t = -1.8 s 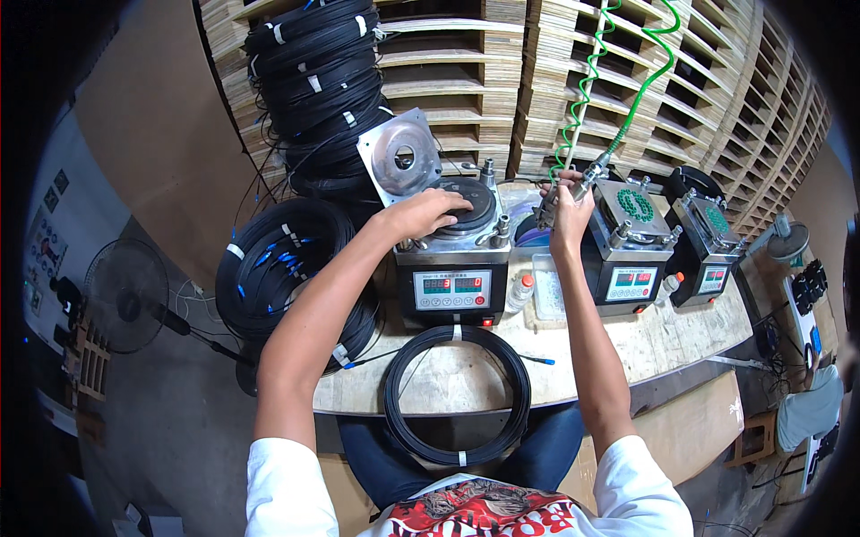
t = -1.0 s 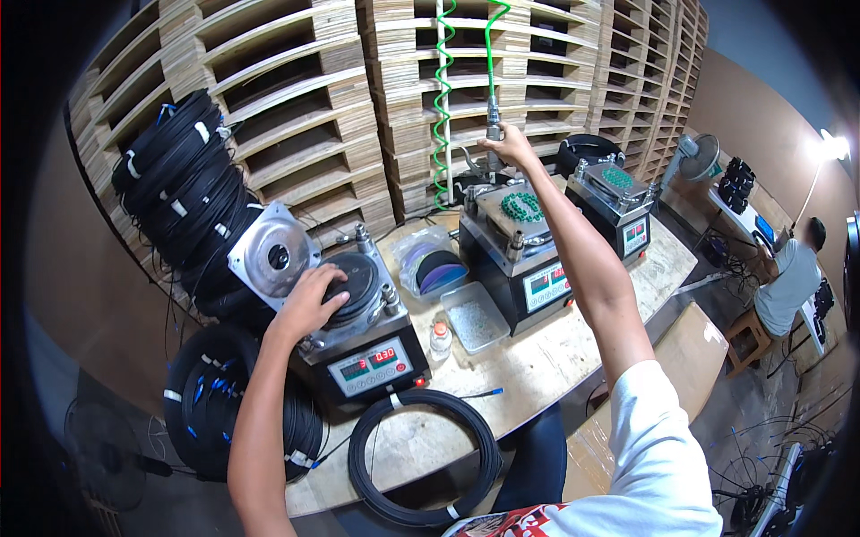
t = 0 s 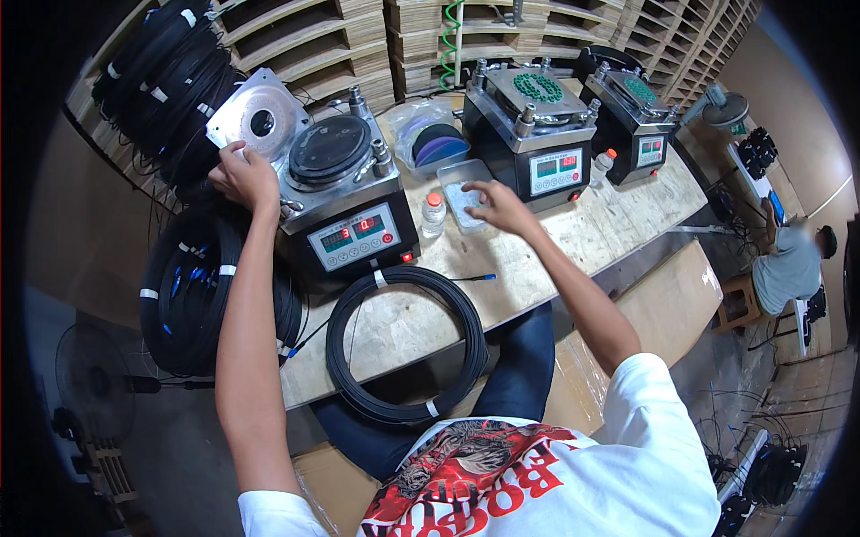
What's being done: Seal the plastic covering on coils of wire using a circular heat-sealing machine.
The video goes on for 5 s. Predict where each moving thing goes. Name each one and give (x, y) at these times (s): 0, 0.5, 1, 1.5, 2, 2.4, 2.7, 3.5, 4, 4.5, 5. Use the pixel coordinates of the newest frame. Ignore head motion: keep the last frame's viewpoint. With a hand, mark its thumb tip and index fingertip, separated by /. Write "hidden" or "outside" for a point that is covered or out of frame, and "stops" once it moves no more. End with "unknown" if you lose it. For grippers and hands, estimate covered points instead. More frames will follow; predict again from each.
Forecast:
square metal plate with ring of blue connectors: (259, 121) (259, 126) (262, 125) (262, 124) (262, 125) (262, 124) (263, 126) (269, 120) (259, 130) (263, 130) (301, 125)
small clear bottle with orange cap: (433, 215) (436, 214) (369, 126) (300, 148) (335, 118) (312, 148) (308, 125) (436, 167) (432, 216) stops
left hand: (251, 146)/(244, 142) (253, 152)/(243, 149) (257, 150)/(249, 148) (262, 150)/(251, 145) (260, 153)/(252, 148) (259, 151)/(251, 148) (260, 153)/(251, 150) (254, 156)/(248, 147) (255, 169)/(242, 162) (262, 167)/(253, 166) (306, 135)/(280, 128)
right hand: (468, 212)/(465, 189) (438, 223)/(448, 198) (397, 132)/(371, 106) (317, 123)/(302, 133) (341, 99)/(332, 105) (331, 128)/(309, 137) (319, 105)/(308, 110) (420, 176)/(431, 146) (431, 231)/(433, 193) (242, 93)/(250, 88) (315, 89)/(327, 76)

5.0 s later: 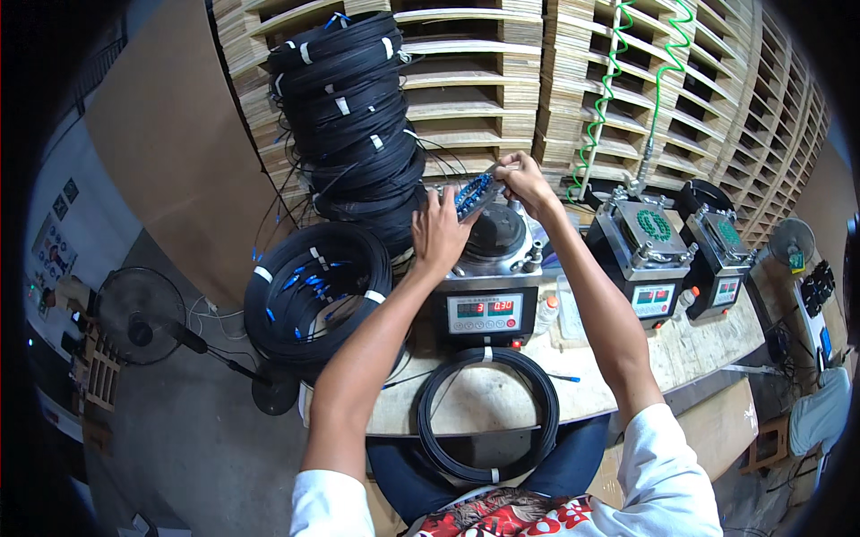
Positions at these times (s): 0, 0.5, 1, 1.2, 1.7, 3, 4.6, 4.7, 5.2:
square metal plate with ring of blue connectors: (472, 196) (475, 199) (479, 216) stops
left hand: (477, 208)/(455, 191) (443, 197)/(437, 195) (446, 217)/(435, 206) (444, 220)/(433, 210) (458, 267)/(449, 214) (452, 170)/(449, 157) (403, 388)/(403, 385) (410, 379)/(410, 376) (490, 347)/(490, 336)
right hand: (493, 170)/(502, 163) (515, 193)/(520, 178) (514, 218)/(520, 202) (514, 221)/(519, 208) (524, 263)/(526, 219) (516, 200)/(502, 177) (563, 369)/(567, 367) (562, 355)/(566, 355) (502, 343)/(499, 331)

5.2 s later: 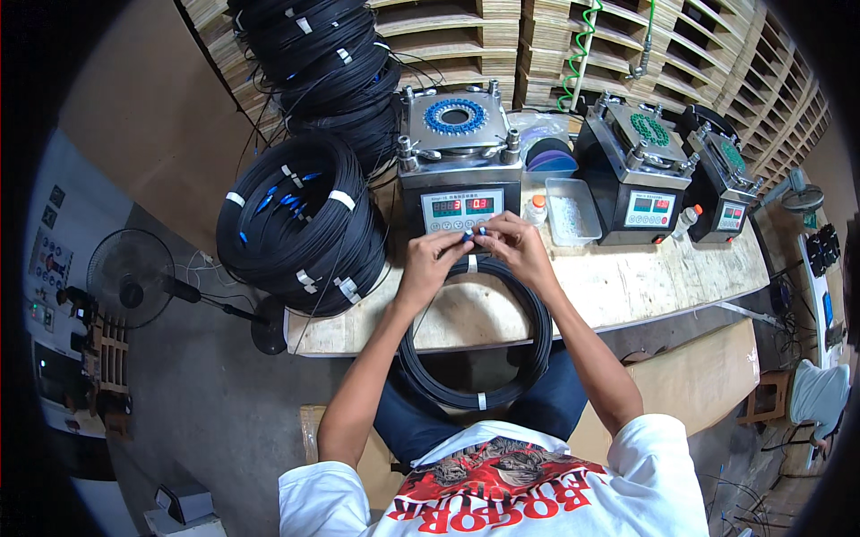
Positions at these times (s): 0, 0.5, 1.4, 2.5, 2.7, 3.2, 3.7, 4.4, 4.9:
black cable coil with blue connectors: (474, 332) (478, 325) (496, 328) (478, 332) stops
left hand: (466, 247)/(466, 236) (479, 256)/(482, 245) (470, 278)/(472, 276) (477, 295)/(480, 289) (480, 295)/(481, 285) (485, 303)/(489, 290) (486, 304)/(488, 290) (487, 303)/(488, 292) (483, 296)/(482, 288)
right hand: (480, 244)/(476, 231) (483, 250)/(479, 239) (571, 224)/(568, 220) (576, 219)/(572, 212) (552, 249)/(547, 240) (512, 296)/(500, 284) (508, 294)/(499, 285) (510, 294)/(500, 287) (496, 285)/(490, 270)

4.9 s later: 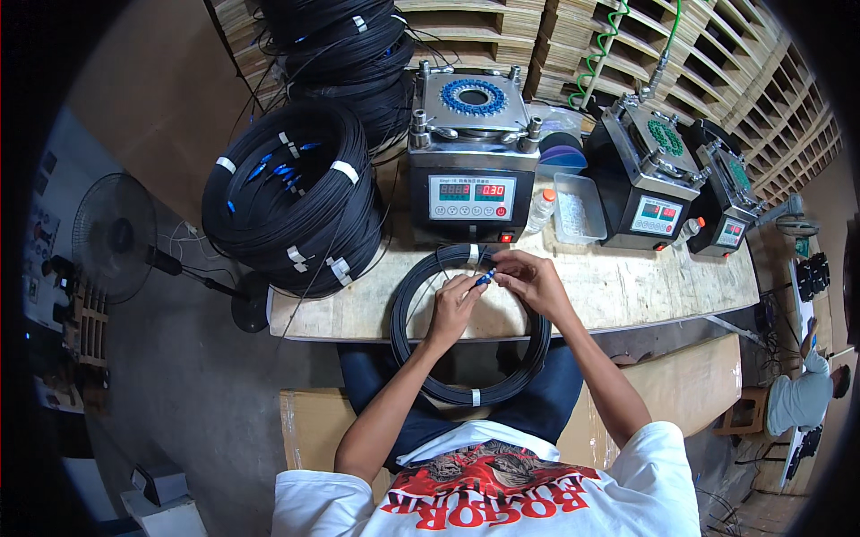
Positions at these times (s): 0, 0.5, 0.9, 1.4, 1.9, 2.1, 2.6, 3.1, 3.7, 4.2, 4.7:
left hand: (482, 288)/(481, 279) (483, 289)/(480, 279) (474, 290)/(475, 281) (470, 291)/(471, 282) (478, 290)/(478, 279) (478, 288)/(480, 278) (483, 291)/(484, 279) (483, 293)/(485, 280) (484, 294)/(486, 281) (482, 295)/(484, 281) (477, 318)/(491, 302)
right hand: (498, 278)/(492, 262) (497, 279)/(494, 270) (570, 217)/(566, 210) (554, 228)/(552, 223) (575, 219)/(574, 216) (554, 235)/(551, 229) (503, 287)/(497, 278) (500, 288)/(499, 281) (502, 290)/(500, 286) (499, 289)/(496, 283) (479, 273)/(474, 272)

